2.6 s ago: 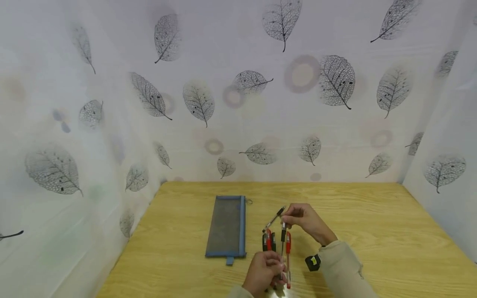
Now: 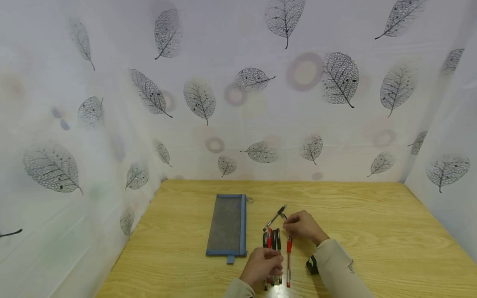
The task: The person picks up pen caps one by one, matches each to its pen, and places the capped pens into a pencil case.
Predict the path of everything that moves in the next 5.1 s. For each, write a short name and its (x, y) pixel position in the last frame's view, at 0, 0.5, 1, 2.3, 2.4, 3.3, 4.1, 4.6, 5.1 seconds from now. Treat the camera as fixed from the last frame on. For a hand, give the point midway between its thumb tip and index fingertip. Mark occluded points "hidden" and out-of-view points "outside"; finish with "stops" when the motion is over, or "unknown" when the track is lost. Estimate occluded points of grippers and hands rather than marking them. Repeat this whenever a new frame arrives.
black gel pen: (274, 219) (274, 219) (276, 217) (268, 215) (268, 215) (270, 219) (272, 231) (272, 238) (276, 244)
black pen cap: (285, 217) (285, 217) (285, 217) (285, 217) (285, 217) (286, 219) (286, 217) (289, 208) (286, 212)
left hand: (282, 258) (276, 227) (273, 218) (269, 219) (269, 219) (272, 226) (274, 240) (274, 245) (278, 253)
right hand: (284, 226) (290, 225) (294, 225) (295, 224) (294, 224) (285, 216) (284, 218) (287, 208) (283, 206)

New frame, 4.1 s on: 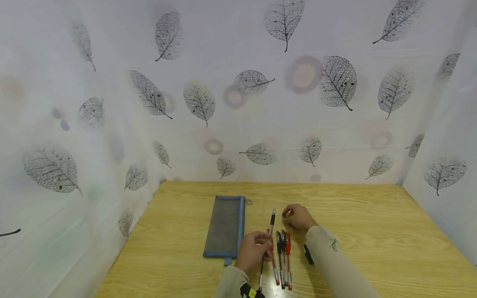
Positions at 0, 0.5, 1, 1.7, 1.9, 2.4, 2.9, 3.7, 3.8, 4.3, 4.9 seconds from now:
black gel pen: (271, 233) (270, 239) (274, 245) (274, 246) (274, 247) (275, 249) (279, 253) (293, 258) (295, 259) (300, 265) (302, 264)
black pen cap: (285, 219) (288, 209) (285, 214) (281, 222) (280, 223) (279, 228) (280, 232) hidden hidden hidden hidden
left hand: (272, 241) (273, 247) (277, 255) (277, 252) (278, 254) (279, 258) (282, 262) (296, 264) stops
right hand: (283, 220) (286, 210) (282, 208) (278, 216) (278, 217) (277, 220) (278, 224) (288, 225) (290, 226) (293, 234) (295, 234)

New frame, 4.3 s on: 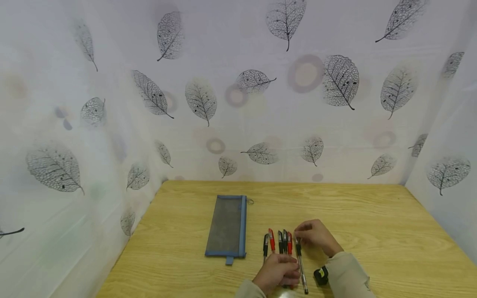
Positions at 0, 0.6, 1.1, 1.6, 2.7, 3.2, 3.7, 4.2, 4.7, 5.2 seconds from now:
left hand: (299, 266) (297, 262) (279, 244) (242, 225) (236, 231) (236, 231) (235, 237) (233, 234) (230, 226) (230, 223)
right hand: (295, 234) (297, 234) (301, 235) (304, 240) (307, 245) stops

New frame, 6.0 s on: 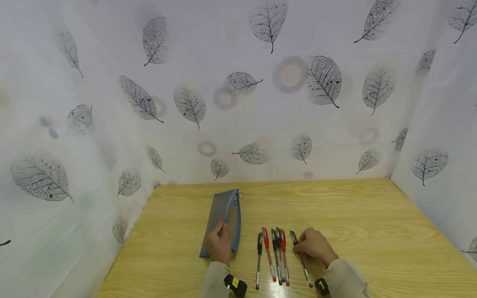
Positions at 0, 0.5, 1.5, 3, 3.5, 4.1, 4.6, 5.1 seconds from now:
black gel pen: (301, 258) (301, 258) (301, 255) (249, 226) (238, 225) hidden hidden hidden
right hand: (297, 252) (298, 251) (297, 241) (249, 216) (238, 217) (237, 219) (247, 218) (277, 226)

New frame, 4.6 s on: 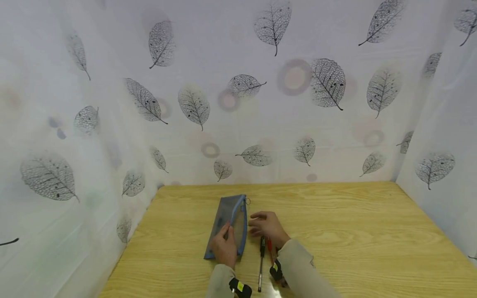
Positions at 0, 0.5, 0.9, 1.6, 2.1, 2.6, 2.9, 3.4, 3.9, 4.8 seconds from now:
red gel pen: (288, 260) (288, 260) (288, 260) (288, 260) (294, 260) (293, 259) (293, 258) (293, 256) (284, 244) (248, 229)
right hand: (250, 219) (280, 228) (288, 238) (287, 246) (289, 248) (288, 247) (290, 244) (291, 241) (282, 229) (248, 216)

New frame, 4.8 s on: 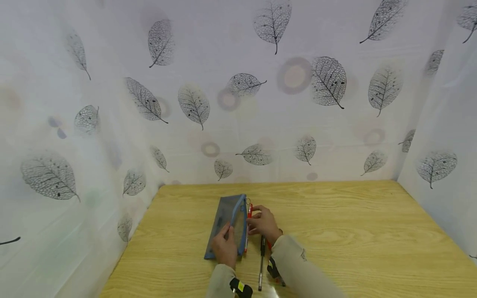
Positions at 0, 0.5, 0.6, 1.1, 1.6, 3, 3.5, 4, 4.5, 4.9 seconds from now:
red gel pen: (248, 228) (240, 230) (234, 232) (220, 232) stops
right hand: (248, 215) (240, 219) (240, 219) (242, 221) (253, 223) (282, 239) (282, 242) (282, 242) (282, 241) (283, 237)

